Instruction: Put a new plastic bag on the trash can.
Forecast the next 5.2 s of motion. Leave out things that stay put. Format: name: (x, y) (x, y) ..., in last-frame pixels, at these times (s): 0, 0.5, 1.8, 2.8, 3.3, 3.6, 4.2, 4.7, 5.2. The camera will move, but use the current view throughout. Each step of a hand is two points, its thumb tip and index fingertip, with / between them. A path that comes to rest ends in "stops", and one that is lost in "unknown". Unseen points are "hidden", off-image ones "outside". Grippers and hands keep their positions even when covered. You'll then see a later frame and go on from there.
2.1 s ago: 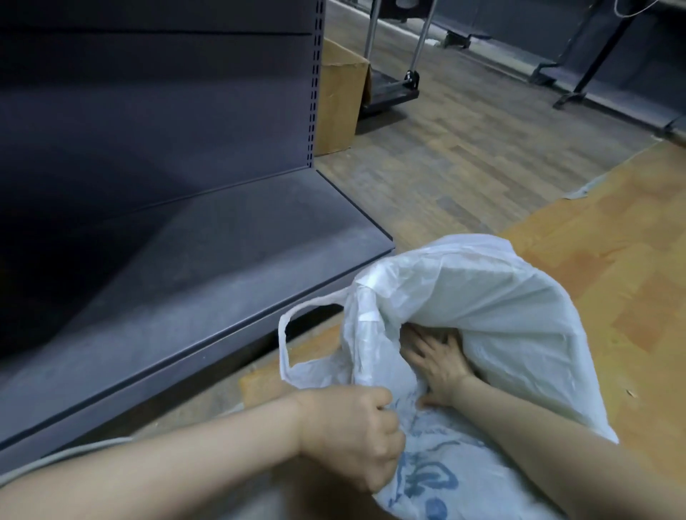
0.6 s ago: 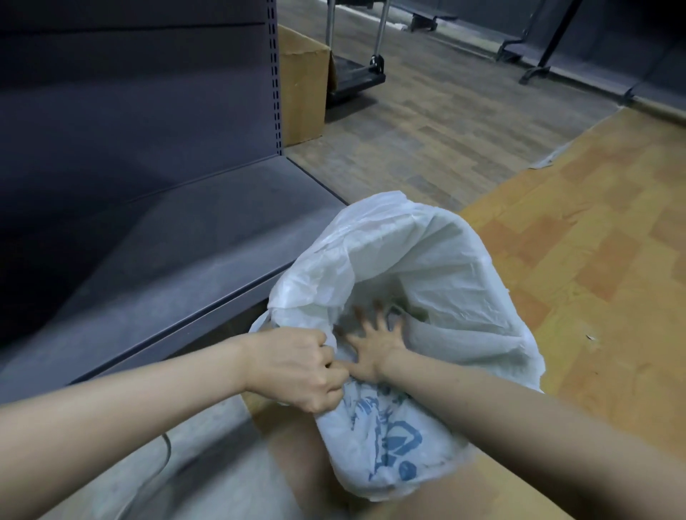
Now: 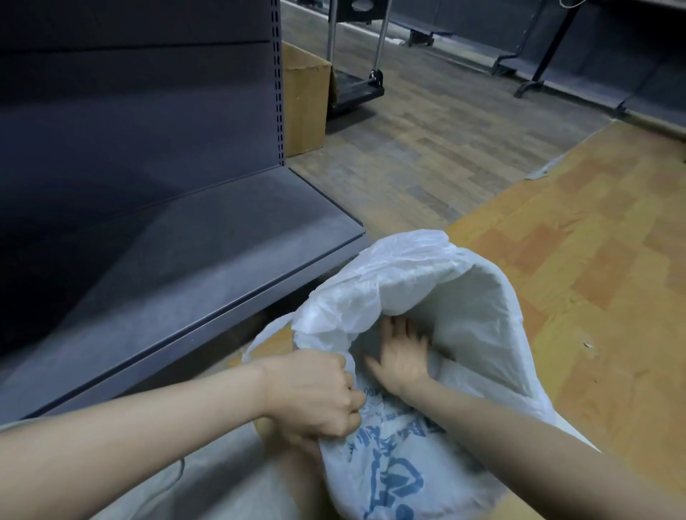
white plastic bag with blue print: (418, 370) (439, 369) (422, 349) (407, 350) (404, 347) (402, 352) (376, 347) (371, 334) (373, 329)
left hand: (310, 445)/(318, 413) (405, 286)/(397, 273) (356, 270)/(375, 250) (335, 267)/(347, 250) (332, 267)/(342, 253) (336, 266)/(340, 256) (351, 278)/(306, 282) (356, 229)/(373, 197) (366, 267)/(345, 223)
right hand: (362, 355)/(384, 318) (348, 383)/(347, 326) (322, 326)/(356, 292) (365, 377)/(344, 310) (353, 386)/(345, 303) (348, 358)/(357, 328) (470, 339)/(472, 300) (477, 329)/(466, 283) (476, 321)/(469, 272)

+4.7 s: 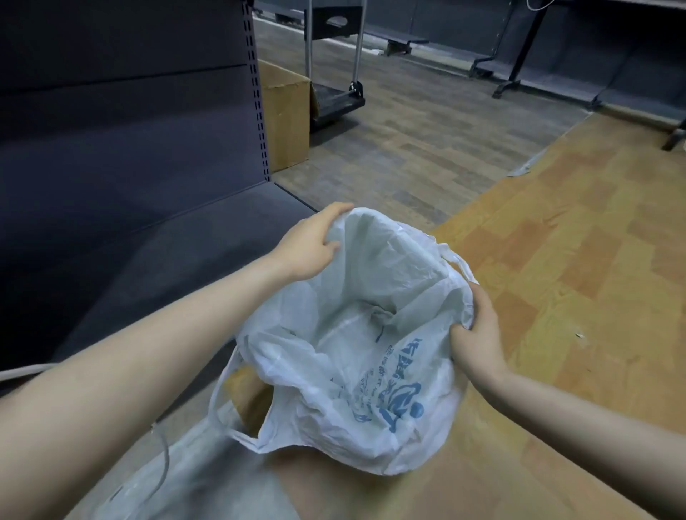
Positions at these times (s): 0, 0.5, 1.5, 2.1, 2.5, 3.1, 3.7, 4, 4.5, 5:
white plastic bag with blue print: (359, 341) (362, 336) (365, 294) (360, 311) (360, 303) (375, 285) (375, 280) (372, 280) (377, 285) (386, 284)
pale green trash can: hidden hidden (365, 307) (360, 318) (363, 314) (377, 312) (377, 309) (375, 310) (377, 314) (381, 316)
left hand: (336, 240)/(352, 208) (347, 276)/(325, 235) (332, 374)/(333, 383) (304, 310)/(270, 253) (309, 316)/(304, 308) (307, 349)/(305, 312) (356, 346)/(326, 338) (354, 341)/(315, 333) (380, 364)/(379, 317) (309, 306)/(335, 305)
right hand: (461, 328)/(447, 284) (460, 320)/(449, 273) (418, 351)/(417, 358) (467, 332)/(467, 340) (443, 331)/(455, 336) (435, 327)/(449, 337) (426, 330)/(444, 333) (441, 333)/(451, 321) (434, 328)/(450, 326) (415, 330)/(458, 333)

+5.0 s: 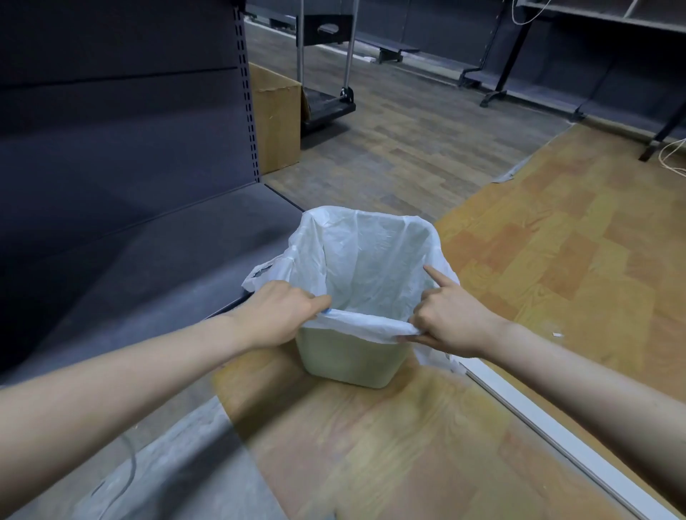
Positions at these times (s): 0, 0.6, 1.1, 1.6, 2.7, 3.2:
white plastic bag with blue print: (367, 279) (374, 280) (365, 283) (362, 289) (366, 294) (360, 294)
left hand: (293, 300)/(320, 300) (253, 268)/(280, 276) (261, 289)/(275, 291) (319, 306)/(311, 305) (315, 289)/(321, 250) (277, 254)/(295, 246)
right hand: (395, 324)/(435, 326) (359, 347)/(390, 316) (333, 357)/(384, 344) (441, 301)/(431, 300) (432, 285)/(423, 250) (420, 283)/(409, 285)

